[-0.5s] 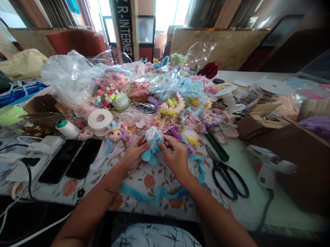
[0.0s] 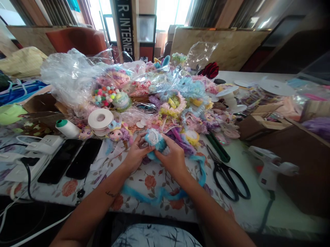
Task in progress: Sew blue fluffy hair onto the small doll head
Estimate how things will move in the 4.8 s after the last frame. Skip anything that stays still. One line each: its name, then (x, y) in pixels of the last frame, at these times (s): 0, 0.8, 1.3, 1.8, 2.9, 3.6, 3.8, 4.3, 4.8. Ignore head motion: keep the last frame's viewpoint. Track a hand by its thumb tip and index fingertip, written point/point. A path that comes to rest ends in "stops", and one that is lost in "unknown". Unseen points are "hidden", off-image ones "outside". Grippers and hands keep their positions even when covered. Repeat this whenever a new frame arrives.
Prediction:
blue-haired doll with tiara: (154, 142) (164, 143) (165, 144) (165, 146) (164, 146) (166, 146) (166, 147) (164, 144) (158, 143)
left hand: (154, 145)/(149, 134) (151, 148)/(153, 141) (155, 149)/(160, 140) (152, 153)/(163, 153) (156, 153)/(160, 153) (157, 154)/(160, 154) (158, 154)/(160, 154) (154, 147)/(156, 138) (155, 144)/(152, 136)
right hand: (157, 148)/(159, 133) (157, 148)/(159, 137) (156, 150)/(157, 139) (157, 152)/(158, 142) (156, 152)/(156, 140) (160, 149)/(159, 137) (159, 150)/(158, 138) (158, 151)/(162, 141) (160, 149)/(164, 140)

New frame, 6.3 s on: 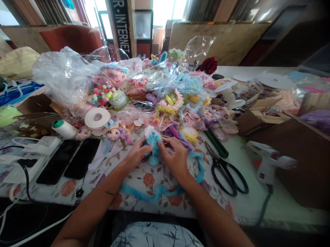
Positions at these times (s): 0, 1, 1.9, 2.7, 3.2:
blue-haired doll with tiara: (153, 142) (147, 138) (173, 129) (150, 138) (126, 116)
left hand: (154, 147)/(156, 139) (144, 143)/(146, 133) (136, 130)/(137, 127) (153, 142)/(152, 140) (125, 113)/(128, 111)
right hand: (160, 142)/(160, 139) (173, 141)/(171, 132) (171, 133)/(174, 122) (154, 143)/(156, 133) (165, 138)/(164, 134)

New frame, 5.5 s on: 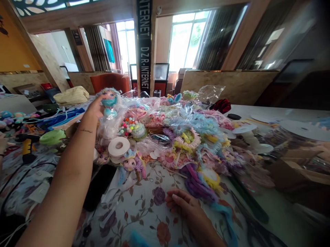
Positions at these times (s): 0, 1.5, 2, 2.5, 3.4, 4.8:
blue fluffy yarn strand: (219, 218) (219, 218) (219, 218) (219, 218) outside (217, 168)
purple fluffy yarn bundle: (196, 184) (196, 184) (196, 184) (196, 184) (196, 184) (201, 172)
right hand: (172, 194)/(168, 194) (172, 192)/(170, 195) (171, 199)/(169, 200) (177, 199)/(172, 199) unknown

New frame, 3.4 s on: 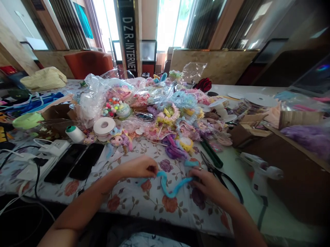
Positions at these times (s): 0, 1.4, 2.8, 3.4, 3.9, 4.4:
blue fluffy yarn strand: (173, 192) (193, 136) (174, 147) (176, 151) (176, 150) (184, 150)
yellow-haired doll head: (185, 143) (185, 143) (185, 143) (185, 143) (191, 144) (202, 161)
purple fluffy yarn bundle: (173, 148) (178, 139) (171, 145) (174, 140) stops
left hand: (156, 176)/(155, 177) (156, 164)/(162, 161) (166, 149)/(175, 143) (169, 152)/(173, 149) (167, 151)/(172, 148) (175, 151)/(185, 144)

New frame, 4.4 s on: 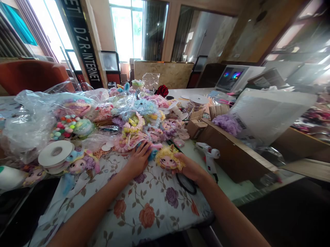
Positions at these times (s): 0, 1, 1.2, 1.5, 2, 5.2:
blue fluffy yarn strand: (152, 154) (146, 158) (152, 158) (153, 147) hidden (138, 147)
yellow-haired doll head: (168, 160) (170, 141) (167, 141) (170, 143) (158, 141) (158, 146)
purple fluffy yarn bundle: (142, 146) (142, 145) (143, 147) (146, 140) hidden (137, 145)
left hand: (146, 157)/(152, 149) (138, 158)/(137, 152) (147, 162)/(151, 152) (151, 151)/(153, 145) (148, 142)/(148, 140) (123, 172)/(108, 149)
right hand: (173, 156)/(169, 159) (170, 142)/(170, 139) (168, 142)/(168, 139) (170, 145)/(170, 141) (159, 144)/(161, 139) (164, 158)/(160, 147)

